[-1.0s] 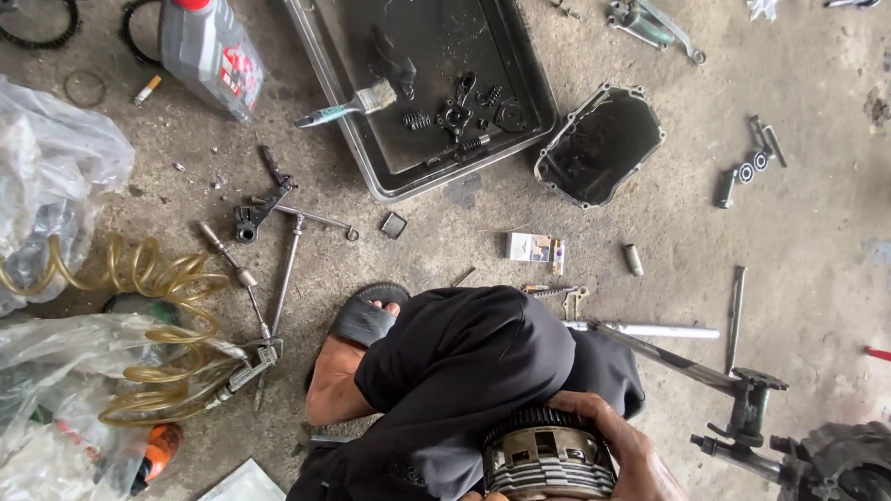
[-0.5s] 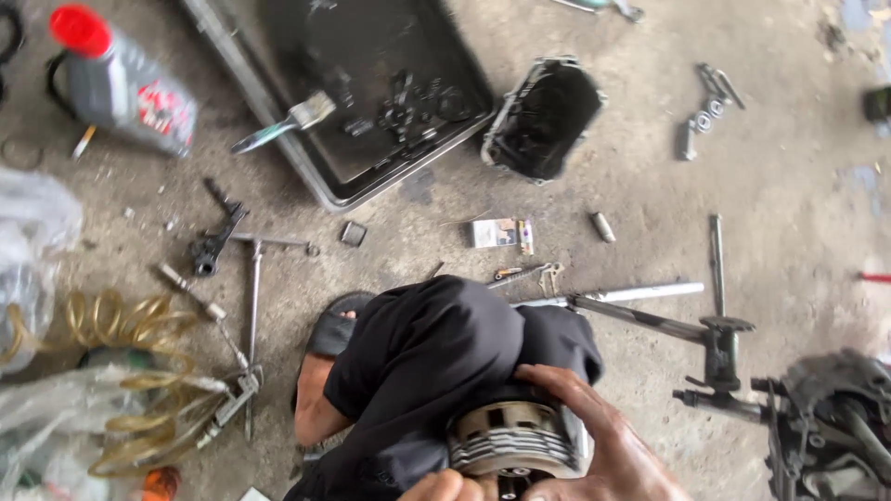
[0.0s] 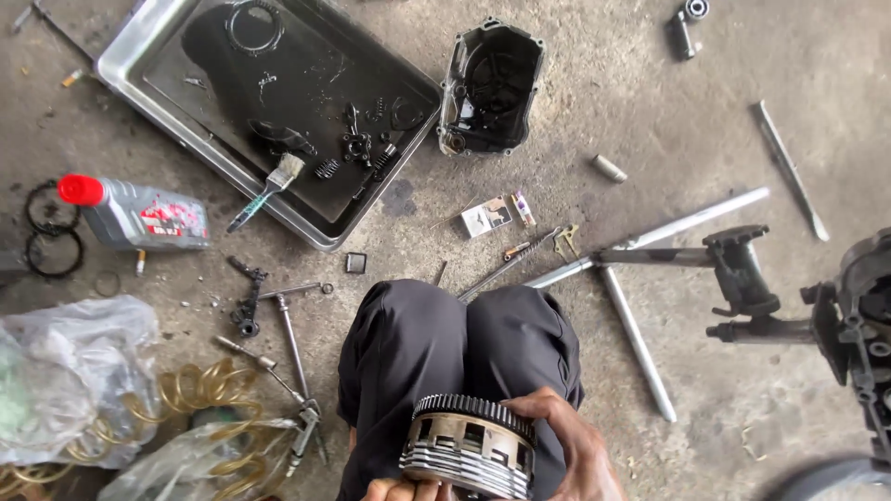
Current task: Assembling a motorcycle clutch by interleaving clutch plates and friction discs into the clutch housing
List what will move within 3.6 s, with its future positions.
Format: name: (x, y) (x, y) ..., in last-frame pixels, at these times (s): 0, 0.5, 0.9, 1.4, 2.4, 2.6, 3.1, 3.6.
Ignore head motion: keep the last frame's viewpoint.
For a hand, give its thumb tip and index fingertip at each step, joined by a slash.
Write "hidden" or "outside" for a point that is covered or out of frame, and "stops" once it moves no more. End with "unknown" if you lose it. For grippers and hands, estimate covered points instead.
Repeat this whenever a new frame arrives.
metal clutch assembly with gear ring: (469, 448) (462, 452) (472, 443) (464, 447) (443, 448) (445, 453) (447, 448) (440, 452)
left hand: (436, 490)/(422, 495) (417, 483)/(402, 477) (421, 476)/(406, 470) (417, 472)/(411, 471) (409, 472)/(394, 460) (408, 474)/(391, 464) (407, 472)/(392, 466) (419, 477)/(401, 476)
right hand: (502, 500)/(504, 412) outside/(513, 402) (532, 499)/(532, 402) outside/(517, 405) outside/(497, 460) outside/(500, 451) outside/(499, 397) outside/(477, 410)

